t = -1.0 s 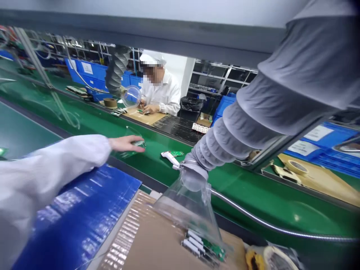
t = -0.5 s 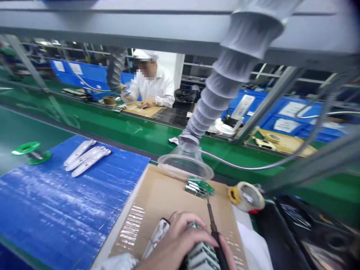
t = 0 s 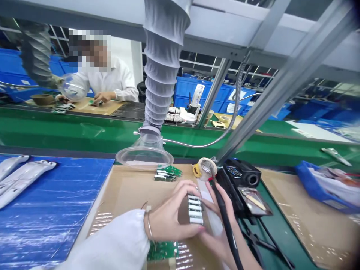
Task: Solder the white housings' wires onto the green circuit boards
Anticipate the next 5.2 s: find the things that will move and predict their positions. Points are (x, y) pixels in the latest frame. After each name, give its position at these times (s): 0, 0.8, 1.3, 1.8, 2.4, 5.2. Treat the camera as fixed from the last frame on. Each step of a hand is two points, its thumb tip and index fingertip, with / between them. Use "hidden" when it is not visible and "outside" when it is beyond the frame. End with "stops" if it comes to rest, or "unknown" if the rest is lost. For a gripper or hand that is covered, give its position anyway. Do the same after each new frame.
black soldering iron: (226, 224) (213, 232) (206, 236) (205, 243) (204, 250) hidden
stack of green circuit boards: (195, 210) (193, 201) (192, 196) stops
white housing with wires: (122, 235) (122, 235) outside outside outside outside
left hand: (201, 232)/(201, 199) (138, 203)/(140, 203) (145, 216)/(147, 215) (143, 216)/(144, 215) (145, 249)/(146, 256) outside/(123, 263)

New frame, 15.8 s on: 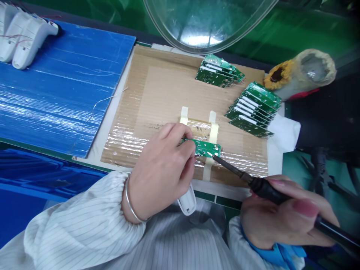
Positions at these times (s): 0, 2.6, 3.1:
black soldering iron: (278, 197) hidden (305, 155)
white housing with wires: (33, 41) (139, 162) (132, 169)
left hand: (193, 155)/(191, 161) (178, 114)/(179, 114) (184, 135)/(180, 139)

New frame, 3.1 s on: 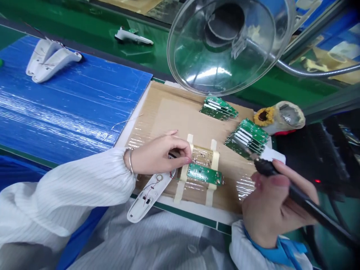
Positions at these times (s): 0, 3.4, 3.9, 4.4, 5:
black soldering iron: (290, 191) hidden hidden (256, 193) (248, 192)
white housing with wires: (151, 194) (152, 190) (154, 190) (155, 189) (159, 181)
left hand: (191, 161)/(187, 164) (187, 162)/(187, 167) (187, 162)/(185, 167) (188, 161)/(186, 166) (160, 178)/(178, 165)

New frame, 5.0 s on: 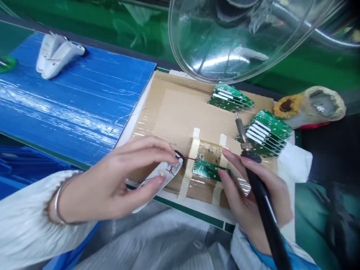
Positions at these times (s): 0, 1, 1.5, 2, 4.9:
black soldering iron: (262, 195) (294, 197) (282, 198) (271, 198) hidden
white housing with wires: (159, 178) (154, 138) (154, 135) (154, 134) (153, 141)
left hand: (162, 174)/(181, 161) (190, 160)/(191, 162) (188, 158)/(190, 163) (188, 157)/(190, 162) (188, 163)/(189, 167)
right hand: (220, 177)/(239, 159) (309, 191)/(279, 177) unknown

